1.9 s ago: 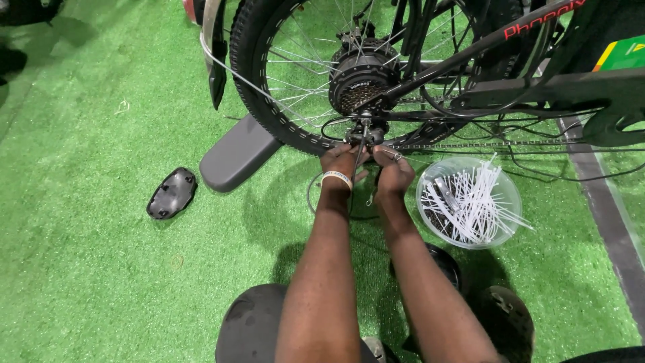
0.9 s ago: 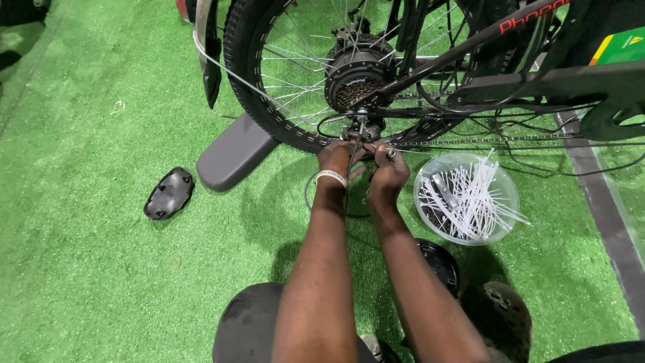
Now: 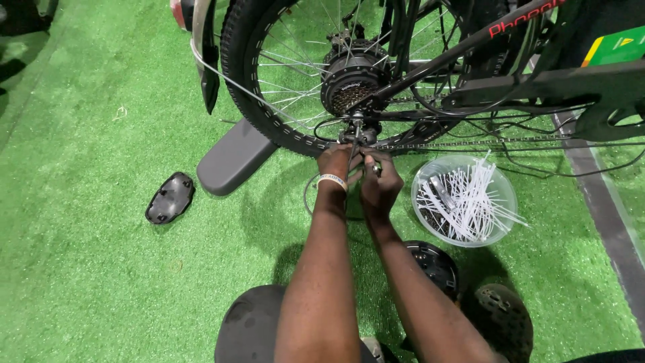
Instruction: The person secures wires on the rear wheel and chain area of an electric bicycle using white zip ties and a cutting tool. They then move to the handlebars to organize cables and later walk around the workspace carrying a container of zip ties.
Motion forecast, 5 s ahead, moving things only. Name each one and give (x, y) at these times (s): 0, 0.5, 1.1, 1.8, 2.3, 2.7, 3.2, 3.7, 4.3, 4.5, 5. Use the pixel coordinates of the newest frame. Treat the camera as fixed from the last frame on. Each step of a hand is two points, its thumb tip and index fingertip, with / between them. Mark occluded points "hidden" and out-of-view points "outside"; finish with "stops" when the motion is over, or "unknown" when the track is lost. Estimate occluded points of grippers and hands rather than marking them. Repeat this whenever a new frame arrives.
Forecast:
small bent metal wrench: (376, 166) (387, 162) (388, 165) (390, 163) (391, 161) (391, 163) (391, 163) (386, 169) (385, 160) (420, 151) (366, 164)
thin looped gray cable: (306, 205) (307, 205) (308, 206) (307, 204) (308, 204) (308, 204) (306, 205) (342, 209) (345, 205) (339, 200) (340, 200)
left hand: (348, 151)/(346, 145) (348, 156)/(349, 150) (348, 155)/(341, 150) (344, 155)/(339, 148) (348, 157)/(342, 150) (349, 158)/(337, 152) (346, 156)/(337, 151) (347, 144)/(357, 139) (359, 148)/(363, 151) (349, 140)/(355, 151) (351, 133)/(355, 151)
right hand: (368, 159)/(364, 155) (376, 152)/(372, 151) (374, 151)/(371, 150) (376, 151)/(374, 151) (378, 151)/(375, 151) (378, 149)/(374, 148) (377, 149)/(373, 149) (379, 160)/(375, 160) (376, 145)/(375, 146) (406, 137)/(411, 140) (372, 158)/(362, 162)

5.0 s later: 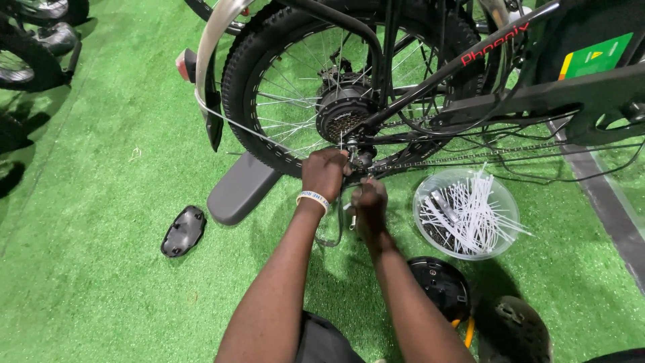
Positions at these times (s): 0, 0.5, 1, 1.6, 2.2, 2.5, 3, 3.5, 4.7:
small bent metal wrench: (365, 184) (347, 189) (366, 193) (383, 178) (375, 190) (356, 196) (386, 177) (358, 195) (373, 174)
right hand: (370, 178)/(361, 182) (350, 181)/(348, 175) (364, 180)/(363, 176) (384, 172)/(372, 172) (357, 180)/(355, 184) (348, 188)/(346, 183) (385, 171)/(371, 174) (351, 183)/(346, 182) (388, 163)/(369, 170)

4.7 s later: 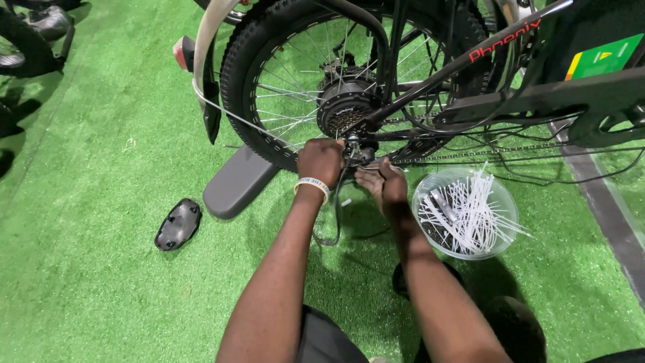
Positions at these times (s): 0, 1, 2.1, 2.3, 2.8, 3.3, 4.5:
small bent metal wrench: (374, 169) (375, 187) (379, 169) (378, 166) (369, 168) (379, 178) (376, 169)
right hand: (389, 158)/(369, 165) (371, 176)/(361, 179) (391, 159)/(373, 163) (388, 156)/(372, 162) (379, 161)/(365, 164) (387, 170)/(375, 170) (388, 160)/(373, 165)

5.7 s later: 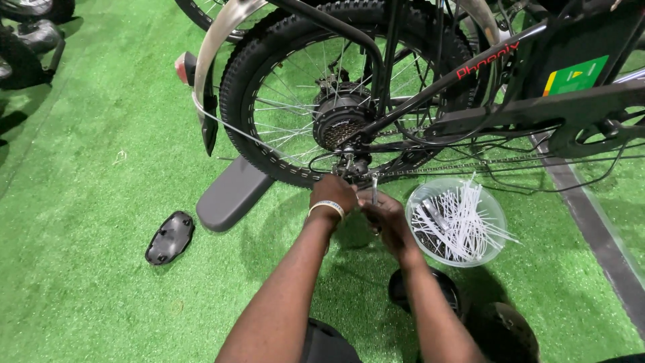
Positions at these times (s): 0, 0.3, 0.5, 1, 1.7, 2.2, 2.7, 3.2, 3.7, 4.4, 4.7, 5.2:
small bent metal wrench: (374, 192) (359, 195) (382, 187) (362, 185) (359, 185) (372, 190) (368, 187) (367, 191) (368, 195) (366, 188) (358, 185) (378, 184)
left hand: (355, 195)/(352, 198) (340, 192)/(346, 190) (342, 192)/(347, 192) (346, 189)/(348, 185) (348, 188)/(347, 186) (352, 189)/(351, 193) (348, 193)/(348, 191) (347, 187)/(342, 190) (347, 187)/(347, 187) (345, 185)/(348, 182) (342, 187)/(345, 182) (350, 185)/(348, 179)
right hand: (356, 203)/(355, 197) (356, 208)/(354, 207) (368, 190)/(367, 198) (351, 185)/(355, 182) (357, 180)/(355, 181) (356, 189)/(357, 187) (356, 191)/(357, 182) (358, 190)/(361, 191) (357, 200)/(352, 199) (356, 192)/(354, 179) (351, 188)/(348, 182) (356, 186)/(361, 182)

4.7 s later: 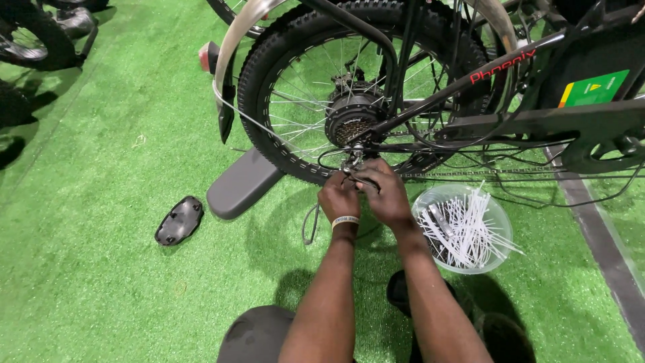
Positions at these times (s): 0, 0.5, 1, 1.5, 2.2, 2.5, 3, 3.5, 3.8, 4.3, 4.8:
small bent metal wrench: (365, 180) (385, 181) (374, 181) (375, 179) (378, 186) (374, 187) (389, 183) (378, 179) stops
thin looped gray cable: (307, 215) (309, 212) (313, 211) (317, 212) (313, 211) (318, 209) (319, 207) (317, 207) (313, 209) (313, 209) (323, 208)
left hand: (349, 183)/(352, 178) (357, 181)/(355, 175) (356, 185)/(348, 179) (361, 184)/(351, 178) (345, 196)/(353, 187) (355, 191)/(365, 182) (357, 184)/(359, 182) (360, 183)/(361, 182) (354, 183)/(354, 185) (351, 188)/(354, 182) (351, 193)/(359, 193)
right hand: (358, 183)/(355, 177) (363, 181)/(368, 178) (369, 184)/(368, 179) (371, 185)/(367, 183) (363, 185)/(363, 183) (359, 184)/(361, 187) (369, 181)/(375, 178) (368, 186)/(365, 181) (363, 183)/(363, 177) (361, 184)/(362, 179) (364, 176)/(367, 178)

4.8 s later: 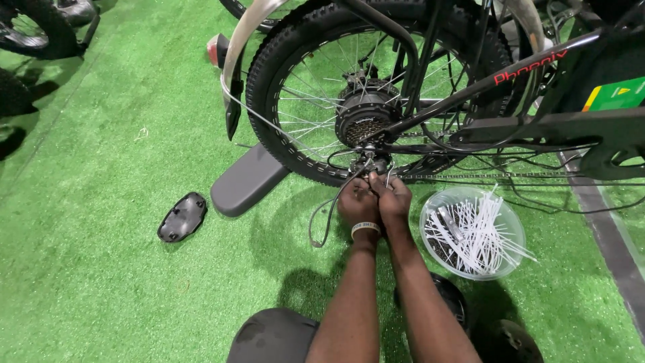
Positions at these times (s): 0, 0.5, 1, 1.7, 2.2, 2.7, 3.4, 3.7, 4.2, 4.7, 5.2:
small bent metal wrench: (389, 178) (423, 194) outside (575, 158) (549, 166) (597, 101) outside outside outside outside outside
thin looped gray cable: (330, 207) (338, 208) (340, 197) (340, 197) (340, 197) (340, 197) (340, 197) (340, 197) (340, 197) (340, 197) hidden
left hand: (359, 191)/(367, 191) (367, 199)/(365, 196) (418, 197)/(418, 196) (409, 150)/(409, 156) (392, 153)/(395, 153) (472, 167)/(466, 162) (559, 143)/(558, 129) (534, 145)/(522, 148) (541, 138)/(524, 151) (609, 122)/(581, 95) outside
right hand: (372, 174)/(375, 176) (421, 180)/(413, 189) (636, 121)/(606, 132) (509, 164)/(508, 159) (539, 159)/(531, 163) (571, 112)/(573, 112) outside outside (620, 105)/outside outside outside

